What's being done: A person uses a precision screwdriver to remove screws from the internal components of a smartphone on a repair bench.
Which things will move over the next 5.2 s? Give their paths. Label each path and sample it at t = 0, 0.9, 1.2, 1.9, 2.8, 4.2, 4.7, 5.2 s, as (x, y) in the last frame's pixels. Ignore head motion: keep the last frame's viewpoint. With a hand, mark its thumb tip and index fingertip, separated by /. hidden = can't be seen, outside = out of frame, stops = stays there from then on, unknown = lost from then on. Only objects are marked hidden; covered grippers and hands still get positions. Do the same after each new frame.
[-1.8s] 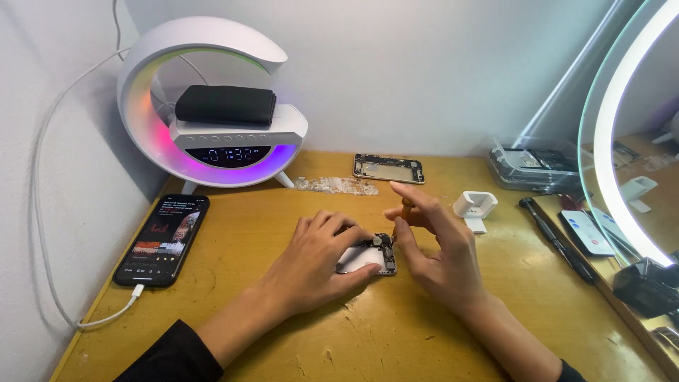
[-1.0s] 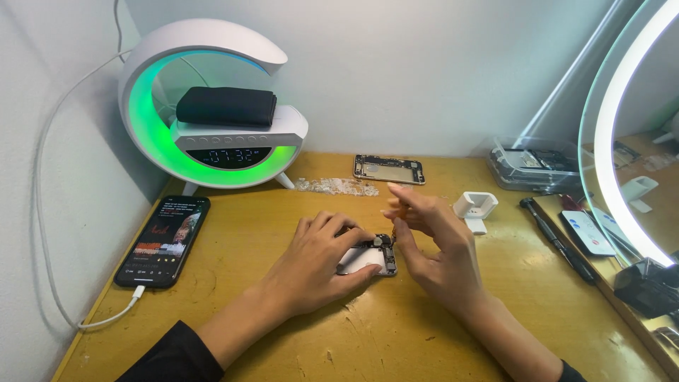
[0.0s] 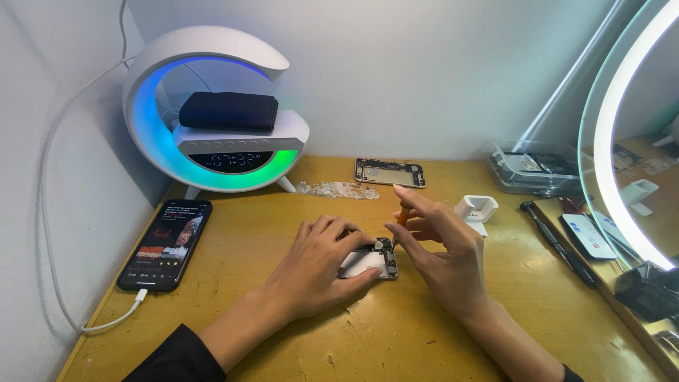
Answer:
right hand: (388, 230)/(397, 191) (393, 225)/(402, 184) (393, 229)/(403, 185) (395, 228)/(404, 191) (391, 228)/(403, 187) (389, 237)/(409, 193) stops

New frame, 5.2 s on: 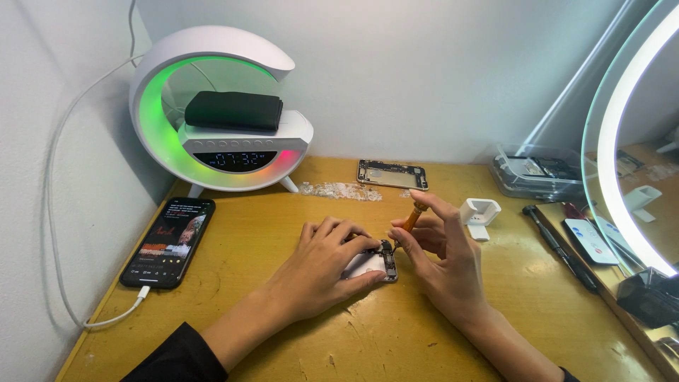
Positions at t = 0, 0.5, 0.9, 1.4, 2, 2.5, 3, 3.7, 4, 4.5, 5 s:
orange precision screwdriver: (411, 223) (404, 222) (404, 223) (408, 224) (417, 227) (416, 226) (410, 223) (420, 245) (420, 265) (421, 270) (421, 272)
opened smartphone with exposed internals: (356, 262) (356, 261) (356, 261) (357, 262) (357, 262) (357, 262) (357, 262) (361, 271) (358, 269) (363, 277) (363, 279)
left hand: (384, 278)/(379, 248) (384, 277)/(378, 248) (384, 276)/(378, 249) (385, 277)/(379, 250) (384, 277)/(380, 248) (385, 278)/(380, 248) (384, 277)/(379, 248) (390, 279)/(366, 256) (381, 270)/(357, 255) (359, 270)/(361, 259) (370, 267)/(379, 241)
right hand: (393, 239)/(414, 194) (390, 237)/(406, 195) (392, 239)/(404, 200) (399, 233)/(404, 198) (403, 238)/(421, 199) (403, 237)/(419, 196) (400, 235)/(408, 192) (405, 251)/(411, 223) (404, 265)/(398, 250) (402, 266)/(396, 253) (402, 267)/(395, 255)

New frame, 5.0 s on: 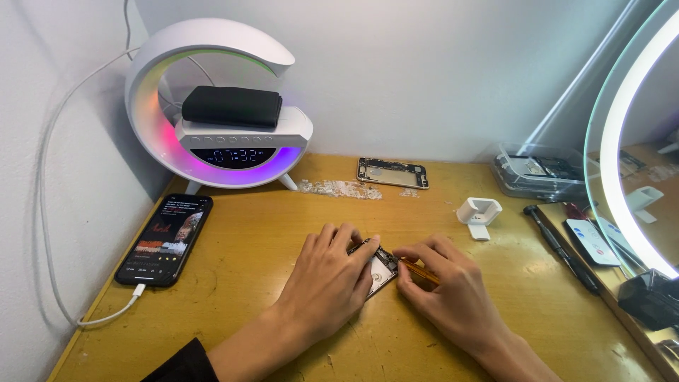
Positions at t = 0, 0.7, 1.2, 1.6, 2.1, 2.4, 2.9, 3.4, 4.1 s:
orange precision screwdriver: (420, 272) (420, 273) (421, 272) (421, 272) (420, 273) (426, 266) (454, 211) (422, 230) (422, 228)
opened smartphone with exposed internals: (362, 278) (362, 278) (362, 277) (362, 279) (363, 280) (362, 279) (360, 268) (355, 263) (356, 264)
left hand: (369, 266)/(378, 240) (369, 270)/(379, 243) (371, 269)/(379, 240) (371, 269)/(379, 241) (372, 270)/(381, 244) (371, 268)/(380, 246) (388, 289)/(385, 245) (382, 287)/(385, 240) (381, 287)/(386, 239)
right hand: (401, 266)/(394, 254) (403, 267)/(395, 253) (403, 269)/(393, 251) (403, 269)/(394, 253) (403, 269)/(395, 256) (406, 263)/(399, 246) (452, 205)/(471, 180) (415, 234)/(430, 191) (414, 232)/(426, 195)

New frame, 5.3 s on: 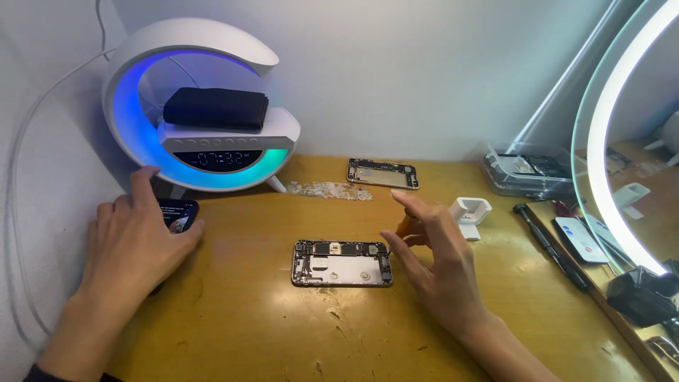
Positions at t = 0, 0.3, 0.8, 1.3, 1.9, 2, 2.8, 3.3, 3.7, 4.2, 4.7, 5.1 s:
orange precision screwdriver: (404, 227) (405, 226) (402, 223) (401, 222) (411, 223) (410, 225) (407, 226) (407, 226) (405, 234) (411, 226) (420, 218) (422, 246)
opened smartphone with exposed internals: (342, 264) (342, 264) (342, 264) (345, 263) (343, 262) (343, 263) (342, 263) (341, 262) (340, 263) (340, 263) (340, 263) (360, 276)
left hand: (201, 224)/(151, 173) (189, 228)/(140, 200) (206, 230)/(149, 205) (391, 298)/(373, 244) (403, 287)/(394, 239) (403, 287)/(393, 238) (403, 287)/(390, 246) (402, 288)/(391, 244) (402, 286)/(392, 249) (403, 289)/(394, 245) (405, 291)/(392, 247) (400, 293)/(386, 248)
right hand: (387, 237)/(398, 196) (394, 235)/(403, 191) (389, 237)/(395, 193) (388, 236)/(395, 190) (399, 234)/(412, 191) (398, 236)/(410, 191) (398, 235)/(405, 191) (400, 238)/(410, 192) (399, 252)/(405, 211) (399, 239)/(411, 194) (408, 224)/(428, 181) (403, 251)/(419, 212)

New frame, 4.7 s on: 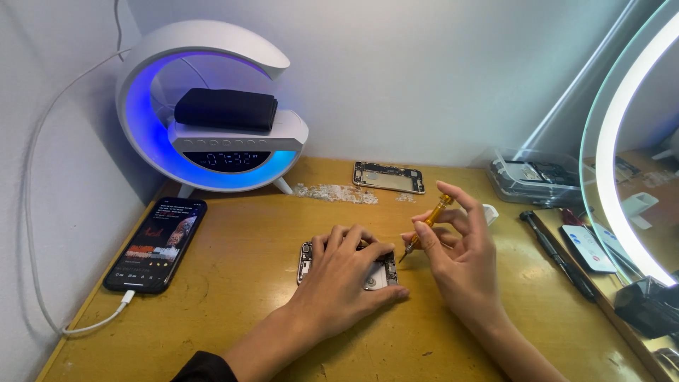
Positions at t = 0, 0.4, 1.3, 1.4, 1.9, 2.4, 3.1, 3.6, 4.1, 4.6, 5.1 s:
orange precision screwdriver: (428, 223) (429, 250) (434, 262) (435, 269) (435, 279) (434, 285) (435, 286) (436, 280) (457, 219) (417, 228) (418, 227)
opened smartphone with exposed internals: (347, 265) (366, 279) (366, 280) (368, 280) (368, 281) (367, 282) (367, 283) (368, 282) (356, 264) stops
left hand: (411, 295)/(398, 251) (406, 297)/(392, 252) (410, 299)/(386, 256) (410, 299)/(385, 258) (412, 302)/(389, 254) (411, 301)/(395, 252) (412, 299)/(396, 249) (410, 299)/(396, 247) (388, 288)/(389, 243) (388, 280)/(392, 249) (388, 281)/(395, 253)
right hand: (416, 228)/(436, 185) (409, 255)/(426, 216) (412, 266)/(422, 255) (414, 272)/(422, 265) (417, 281)/(416, 256) (415, 281)/(413, 264) (415, 281)/(414, 265) (417, 278)/(418, 258) (458, 209)/(480, 184) (416, 220)/(421, 186) (418, 218)/(423, 186)

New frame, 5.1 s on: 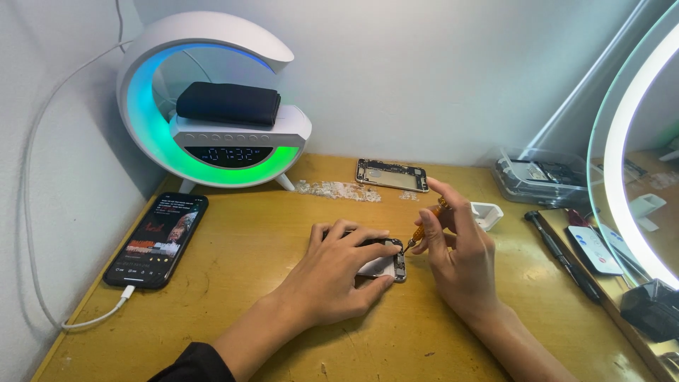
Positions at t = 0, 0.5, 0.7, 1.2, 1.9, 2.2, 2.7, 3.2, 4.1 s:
right hand: (423, 217)/(429, 185) (420, 220)/(415, 189) (425, 215)/(419, 184) (419, 217)/(420, 186) (420, 216)/(423, 186) (414, 219)/(420, 186) (405, 230)/(417, 190) (403, 232)/(417, 190) (406, 236)/(429, 188)

